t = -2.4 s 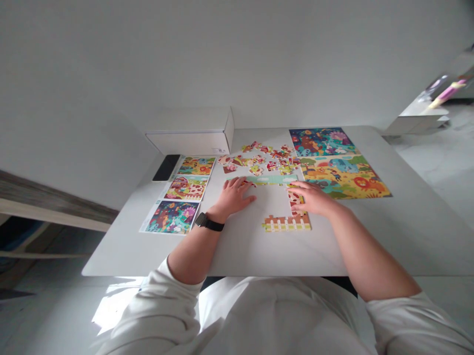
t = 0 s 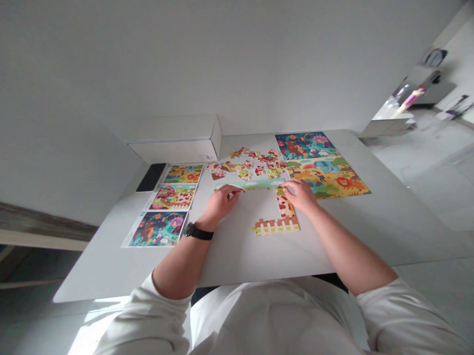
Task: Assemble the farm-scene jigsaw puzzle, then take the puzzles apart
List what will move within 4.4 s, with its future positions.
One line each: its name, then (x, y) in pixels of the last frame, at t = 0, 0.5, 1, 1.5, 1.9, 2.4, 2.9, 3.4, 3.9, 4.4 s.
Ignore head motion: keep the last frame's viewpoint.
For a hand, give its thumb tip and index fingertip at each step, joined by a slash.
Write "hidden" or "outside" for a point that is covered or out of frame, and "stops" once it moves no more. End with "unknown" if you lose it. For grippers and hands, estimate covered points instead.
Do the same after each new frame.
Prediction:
red barn puzzle piece: hidden hidden hidden (255, 168) (228, 157) (218, 170) (235, 186) (233, 190) (230, 191) (221, 190)
left hand: (237, 193)/(241, 192) (239, 179)/(240, 176) (258, 173)/(254, 169) (259, 174)/(255, 170) (227, 158)/(226, 157) (218, 170)/(211, 171) (233, 187)/(228, 177) (231, 188)/(228, 180) (227, 194)/(225, 182) (220, 199)/(222, 187)
right hand: (285, 189)/(280, 188) (290, 187)/(281, 186) (292, 187)/(281, 185) (288, 186)/(281, 187) (287, 186)/(280, 188) (288, 186)/(282, 188) (272, 181)/(265, 180) (244, 196)/(234, 193) stops

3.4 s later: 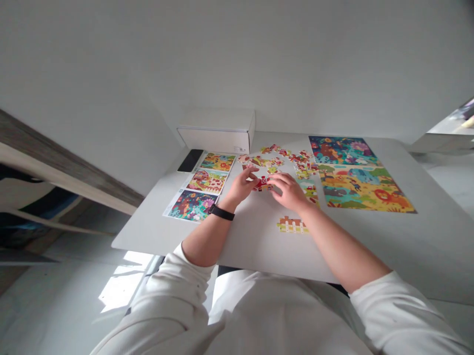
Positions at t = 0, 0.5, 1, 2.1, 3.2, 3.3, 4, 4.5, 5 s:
red barn puzzle piece: (261, 183) (258, 184) (249, 181) (246, 188) stops
left hand: (261, 181)/(258, 173) (257, 186)/(256, 175) (248, 189)/(252, 178) (246, 189)/(248, 184) (248, 191)/(251, 185) (249, 191)/(251, 183) (249, 185)/(251, 183) stops
right hand: (271, 191)/(263, 186) (268, 190)/(263, 186) (267, 191)/(263, 183) (271, 190)/(265, 186) (270, 192)/(265, 191) (270, 192)/(265, 190) (315, 173)/(311, 168) (307, 203)/(305, 191) (309, 202)/(305, 191)

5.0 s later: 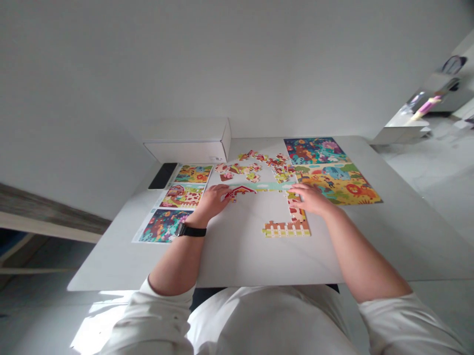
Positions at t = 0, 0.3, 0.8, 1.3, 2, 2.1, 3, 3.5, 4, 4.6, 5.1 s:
green and brown puzzle piece: (221, 168) (221, 168) (221, 168) (221, 168) (224, 170) (226, 169) (229, 171) (257, 192) (263, 193) (270, 190) (264, 199)
left hand: (230, 196)/(235, 191) (227, 191)/(229, 187) (236, 196)/(241, 192) (226, 200)/(234, 198) (226, 174)/(226, 167) (230, 172)/(228, 167) (237, 171)/(230, 169) (256, 191)/(250, 185) (262, 196)/(257, 191) (259, 196)/(256, 186) (262, 204)/(268, 193)
right hand: (291, 204)/(286, 193) (292, 194)/(289, 189) (287, 192)/(282, 190) (291, 189)/(284, 188) (292, 188)/(283, 188) (292, 187)/(283, 188) (291, 188)/(283, 190) (289, 190)/(283, 190) (271, 197)/(274, 199) (277, 192)/(280, 197) (272, 198)/(273, 202)

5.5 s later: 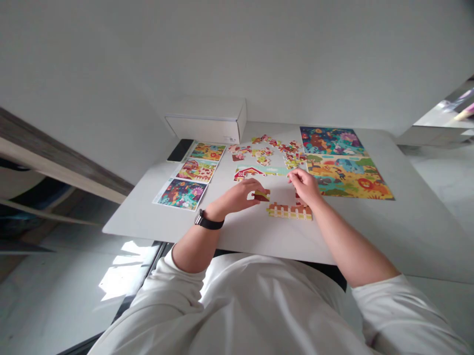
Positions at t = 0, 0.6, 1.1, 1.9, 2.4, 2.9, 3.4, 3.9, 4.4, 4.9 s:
green and brown puzzle piece: (261, 195) (260, 208) stops
left hand: (261, 200)/(267, 194) (257, 215)/(266, 209) (260, 213)/(267, 208) (248, 174)/(248, 170) (246, 174)/(248, 172) (251, 173)/(257, 172) (246, 183)/(250, 181) (243, 173)/(252, 167) (238, 168)/(245, 162) (241, 168)/(247, 163)
right hand: (288, 173)/(287, 178) (287, 176)/(285, 179) (286, 177)/(285, 180) (298, 177)/(293, 176) (296, 181)/(293, 180) (296, 178)/(292, 176) (290, 176)/(285, 175) (281, 144)/(278, 142) (263, 142)/(269, 140) (270, 140)/(273, 135)

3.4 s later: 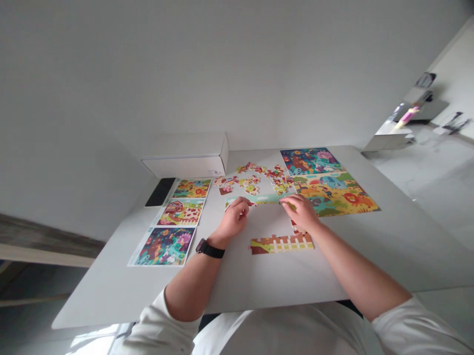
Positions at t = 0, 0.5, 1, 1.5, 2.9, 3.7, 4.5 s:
pink pig puzzle piece: (252, 166) (252, 166) (250, 167) (255, 171) (260, 220) (265, 216) (262, 225)
left hand: (241, 218)/(244, 217) (236, 208)/(244, 200) (230, 204)/(237, 198) (232, 203)/(238, 198) (258, 220)/(252, 220) (252, 215)/(250, 212) (262, 228)/(266, 219)
right hand: (284, 203)/(278, 203) (268, 171)/(265, 169) (249, 169)/(255, 166) (257, 169)/(259, 164) (266, 217)/(267, 218) (270, 213)/(269, 212) (267, 216)/(265, 216)

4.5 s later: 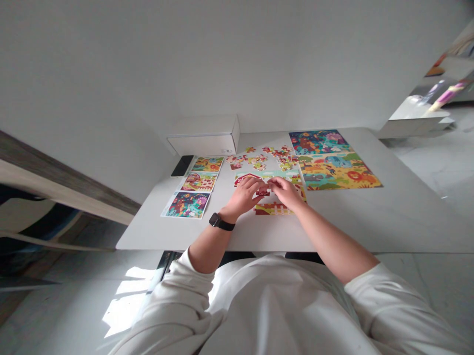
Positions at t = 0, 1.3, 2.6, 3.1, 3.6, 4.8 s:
pink pig puzzle piece: (264, 191) (246, 211) stops
dark red corner puzzle piece: (236, 166) (236, 166) (236, 166) (234, 167) (232, 166) (258, 188)
left hand: (263, 194)/(267, 187) (248, 214)/(254, 210) (233, 174)/(231, 172) (232, 168)/(229, 165) (228, 168)/(228, 165) (257, 183)/(253, 178)
right hand: (268, 184)/(267, 185) (266, 194)/(262, 194) (269, 193)/(264, 195) (268, 193)/(264, 196) (269, 193)/(265, 195) (264, 189)/(264, 186)

